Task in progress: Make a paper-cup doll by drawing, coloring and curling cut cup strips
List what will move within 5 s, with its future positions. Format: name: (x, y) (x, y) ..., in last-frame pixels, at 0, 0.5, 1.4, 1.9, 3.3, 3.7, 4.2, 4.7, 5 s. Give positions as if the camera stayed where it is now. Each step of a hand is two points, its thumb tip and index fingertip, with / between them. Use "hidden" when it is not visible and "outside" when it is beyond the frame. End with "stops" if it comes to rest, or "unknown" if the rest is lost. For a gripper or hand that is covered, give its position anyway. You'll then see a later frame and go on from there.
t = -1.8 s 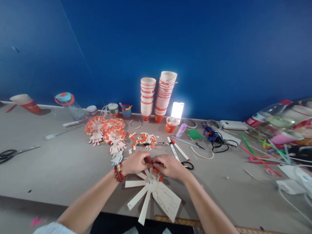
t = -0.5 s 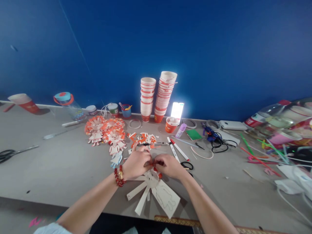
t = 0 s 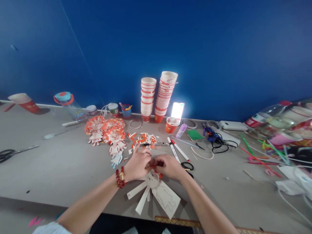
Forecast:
paper-cup doll cutout with strips: (156, 186) (156, 186) (154, 188) (153, 193) stops
thin wooden stick: (157, 164) (157, 165) (158, 166) (163, 157) (157, 157) stops
left hand: (152, 166)/(151, 168) (151, 167)/(151, 167) (145, 155)/(149, 153) (148, 157)/(153, 156) (154, 158)/(152, 160) (155, 158)/(153, 160) (154, 154)/(151, 161) (154, 155)/(151, 162) (153, 156)/(152, 161)
right hand: (158, 168)/(156, 168) (158, 169)/(157, 169) (160, 169)/(158, 167) (168, 159)/(168, 158) (159, 159)/(156, 160) stops

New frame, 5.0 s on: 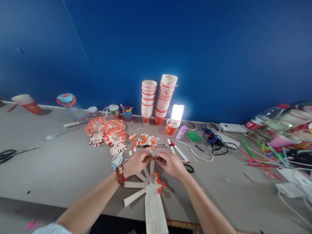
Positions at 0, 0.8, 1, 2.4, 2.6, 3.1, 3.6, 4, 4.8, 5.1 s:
paper-cup doll cutout with strips: (153, 197) (149, 198) (150, 198) (150, 197) (150, 198) (148, 198) (149, 198) (150, 197) (149, 193) (149, 190)
left hand: (153, 157)/(152, 163) (153, 160)/(153, 163) (153, 160)/(154, 163) (152, 160)/(152, 163) (152, 160)/(153, 164) (151, 162)/(150, 163) stops

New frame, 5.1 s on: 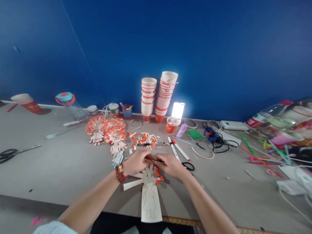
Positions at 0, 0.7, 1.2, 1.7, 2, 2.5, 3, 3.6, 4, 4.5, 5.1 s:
paper-cup doll cutout with strips: (150, 188) (151, 188) (153, 187) (153, 187) (154, 187) (154, 187) (152, 182) (154, 186) (156, 189) (156, 195) (150, 198)
thin wooden stick: (155, 161) (155, 162) (155, 162) (156, 163) (156, 163) (156, 163) (161, 161) (160, 150) (158, 154) stops
left hand: (153, 162)/(151, 162) (152, 162)/(151, 164) (152, 162)/(152, 164) (152, 163)/(152, 165) (152, 163)/(151, 165) (152, 162)/(152, 165) (148, 151)/(147, 148) (149, 157)/(154, 147) (152, 158)/(152, 148) (154, 161)/(154, 150) (149, 162)/(156, 148)
right hand: (157, 162)/(158, 165) (157, 163)/(158, 167) (157, 165)/(157, 166) (157, 164)/(158, 166) (158, 166)/(157, 166) (157, 165)/(157, 166) (166, 164)/(161, 162) (165, 154)/(164, 155) (160, 156)/(160, 158) (156, 158)/(158, 160) (157, 157)/(158, 160)

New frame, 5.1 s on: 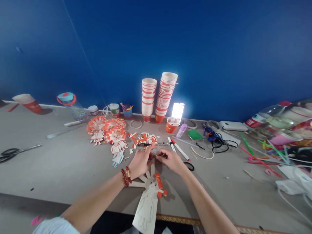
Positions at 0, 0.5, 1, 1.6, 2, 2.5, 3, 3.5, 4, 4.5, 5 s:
left hand: (149, 161)/(156, 148) (157, 172)/(157, 143) (157, 180)/(157, 145) (153, 167)/(155, 152) (156, 158)/(156, 160) (154, 161)/(155, 162) (155, 159)/(155, 162) (155, 158)/(155, 162) (154, 156)/(155, 160) (154, 154)/(150, 162) (153, 157)/(153, 161)

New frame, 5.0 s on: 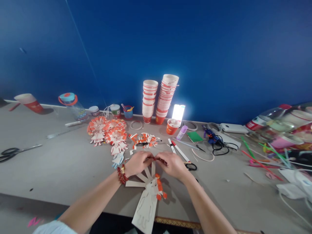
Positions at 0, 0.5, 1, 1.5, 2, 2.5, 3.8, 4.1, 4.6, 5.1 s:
paper-cup doll cutout with strips: (149, 196) (148, 197) (146, 196) (148, 196) (147, 197) (147, 198) (147, 195) (146, 191) stops

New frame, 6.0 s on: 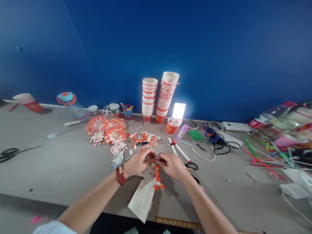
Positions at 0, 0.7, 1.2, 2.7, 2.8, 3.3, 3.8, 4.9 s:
thin wooden stick: (157, 161) (158, 162) (159, 162) (160, 162) (162, 162) (166, 164) (160, 156) (157, 158)
left hand: (153, 159)/(155, 159) (154, 162)/(154, 163) (154, 162)/(155, 165) (153, 161)/(156, 150) (151, 157)/(153, 149) (150, 153)/(150, 150) (153, 159)/(155, 157) (154, 158)/(155, 157)
right hand: (158, 162)/(158, 164) (160, 163)/(159, 165) (160, 164)/(160, 167) (164, 163)/(160, 162) (167, 164)/(161, 161) (174, 165)/(170, 164) (162, 158)/(158, 159) (159, 159)/(157, 157)

